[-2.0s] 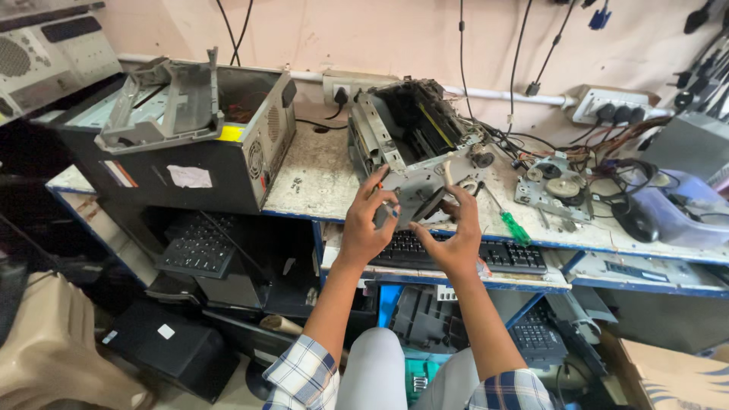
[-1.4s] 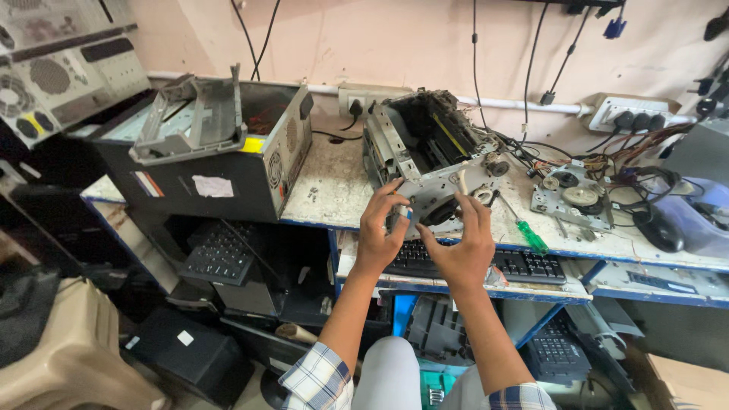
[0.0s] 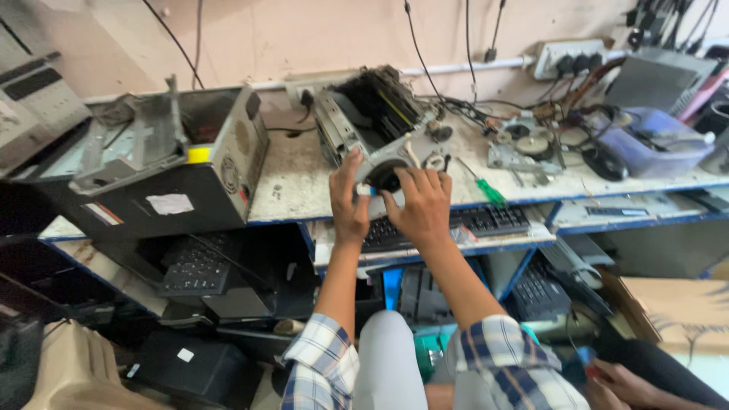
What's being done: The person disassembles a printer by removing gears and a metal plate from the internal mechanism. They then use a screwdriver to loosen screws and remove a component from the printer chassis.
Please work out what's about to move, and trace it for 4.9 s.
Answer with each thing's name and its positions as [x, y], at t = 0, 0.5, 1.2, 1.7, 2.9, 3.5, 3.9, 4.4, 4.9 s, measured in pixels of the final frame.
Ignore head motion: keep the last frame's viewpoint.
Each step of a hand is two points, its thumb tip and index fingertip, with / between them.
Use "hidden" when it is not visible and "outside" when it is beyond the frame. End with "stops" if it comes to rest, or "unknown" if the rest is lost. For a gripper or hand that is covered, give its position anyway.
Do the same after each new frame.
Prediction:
right hand: [384, 193]/[397, 170] [385, 183]/[409, 177] [388, 197]/[403, 183] [397, 192]/[399, 187] [398, 192]/[398, 187] [390, 166]/[402, 182] [394, 186]/[392, 177] [391, 188]/[396, 174] [384, 187]/[399, 169]

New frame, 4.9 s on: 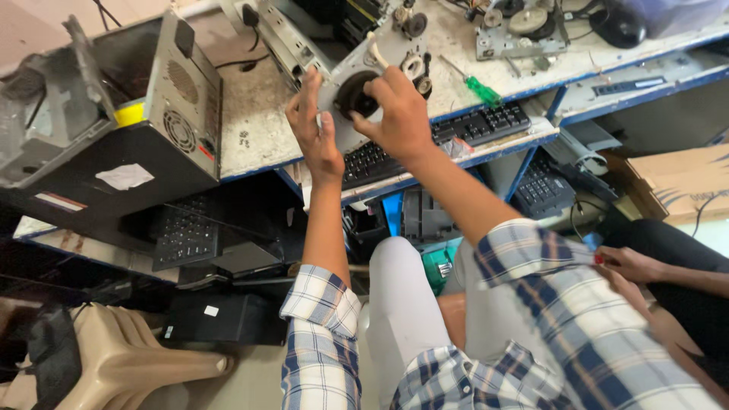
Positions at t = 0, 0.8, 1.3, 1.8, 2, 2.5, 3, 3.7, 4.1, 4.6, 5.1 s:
large white gear: [527, 20] [527, 20] [527, 20] [527, 20] [527, 20] [527, 20] [527, 20] [524, 22] [519, 21] [542, 22] [503, 24]
left hand: [327, 114]/[314, 75] [329, 110]/[319, 69] [332, 117]/[324, 80] [332, 110]/[323, 74] [327, 103]/[319, 62] [328, 121]/[321, 83] [319, 127]/[308, 86] [314, 130]/[285, 85] [267, 107]/[261, 98] [287, 86]/[285, 87] [290, 88]/[287, 89]
right hand: [357, 117]/[370, 91] [356, 101]/[378, 86] [371, 124]/[365, 107] [372, 116]/[364, 106] [356, 102]/[371, 82] [371, 132]/[360, 120] [448, 79]/[458, 55] [510, 45]/[536, 18] [512, 42]/[532, 20] [543, 46]/[552, 15] [504, 29]/[516, 23]

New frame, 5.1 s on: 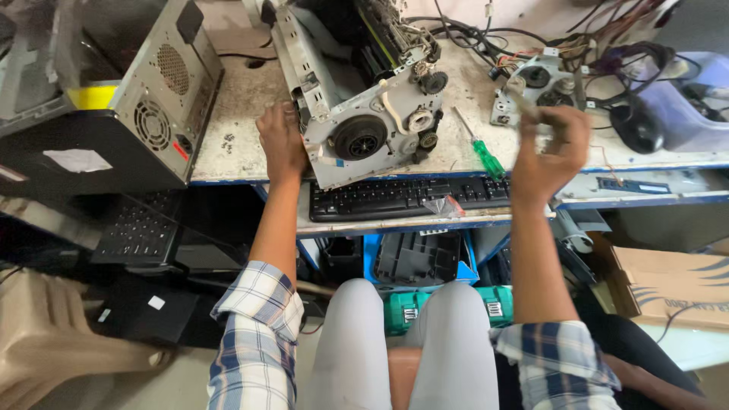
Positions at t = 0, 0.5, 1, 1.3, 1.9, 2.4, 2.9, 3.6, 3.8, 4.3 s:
large white gear: [527, 109] [390, 131] [384, 137] [385, 136] [383, 125] [371, 124] [378, 119] stops
left hand: [290, 108]/[288, 105] [295, 119]/[286, 110] [295, 119]/[297, 126] stops
right hand: [527, 115]/[541, 112] [388, 155]/[397, 151] [377, 162]/[392, 149] [379, 158]/[399, 113] [381, 144]/[402, 105] [373, 137]/[384, 103] [397, 160]/[416, 125] [546, 113]/[569, 102] [541, 114]/[563, 101] [567, 106]/[577, 96]

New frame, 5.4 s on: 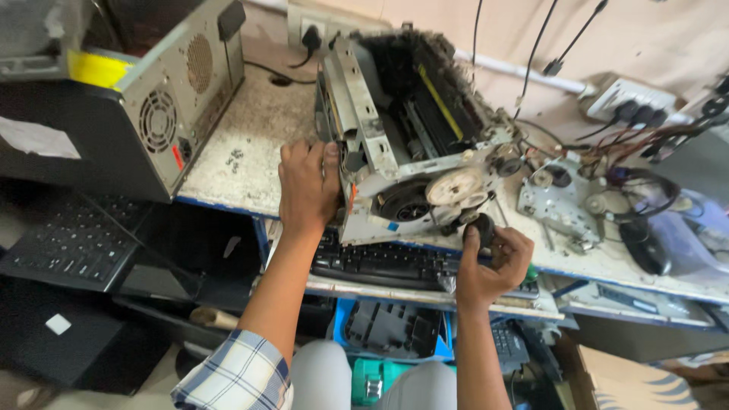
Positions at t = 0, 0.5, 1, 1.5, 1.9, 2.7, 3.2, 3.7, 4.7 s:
medium black spoked gear: [481, 232] [439, 231] [424, 227] [430, 229] [426, 222] [417, 226] [415, 227] [419, 222] [419, 218]
left hand: [334, 147]/[329, 154] [336, 147]/[331, 155] [331, 148]/[327, 157] [330, 150]/[328, 156] [326, 154]/[323, 156] [307, 150]/[301, 153] [311, 171]/[309, 162] [305, 156]/[308, 153] [315, 150]/[315, 158]
right hand: [472, 229]/[498, 230] [418, 237]/[452, 229] [405, 239]/[439, 219] [417, 242]/[458, 224] [409, 236]/[448, 213] [409, 244]/[445, 221] [408, 244]/[449, 222] [411, 237]/[452, 215] [561, 215]/[572, 212]

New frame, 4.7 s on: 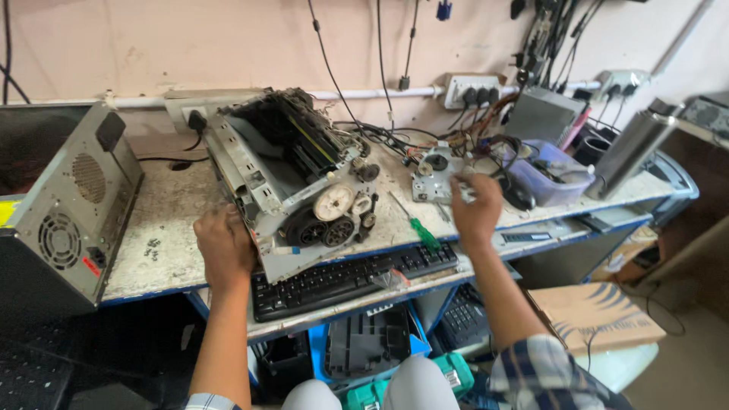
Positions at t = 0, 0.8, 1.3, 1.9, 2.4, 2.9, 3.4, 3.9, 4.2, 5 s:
small off-white gear: [458, 165] [484, 177] [370, 233] [365, 230] [362, 225] [362, 225] [363, 228] [363, 221] [367, 223] [368, 166]
right hand: [451, 185]/[457, 179] [479, 180]/[482, 175] [385, 231]/[384, 220] [361, 240]/[369, 219] [362, 237]/[369, 218] [358, 235]/[369, 216] [358, 237]/[372, 220] [361, 233]/[369, 215] [361, 235]/[375, 217] [363, 185]/[378, 155]

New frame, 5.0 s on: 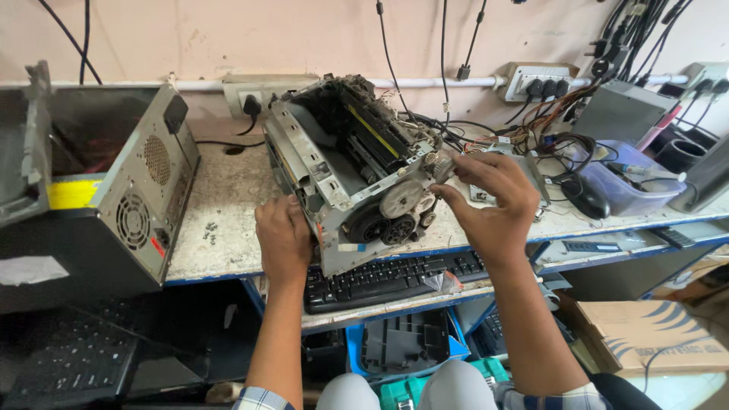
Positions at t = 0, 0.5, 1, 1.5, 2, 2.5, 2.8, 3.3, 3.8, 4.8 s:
small off-white gear: [442, 167] [430, 175] [428, 173] [429, 172] [431, 172] [436, 176] stops
right hand: [435, 187]/[457, 156] [425, 189]/[444, 169] [429, 189]/[442, 166] [426, 183]/[441, 163] [414, 201]/[441, 160] [395, 220]/[444, 164] [395, 221]/[430, 178] [398, 229]/[427, 190] [402, 232]/[424, 195] [480, 183]/[479, 176]

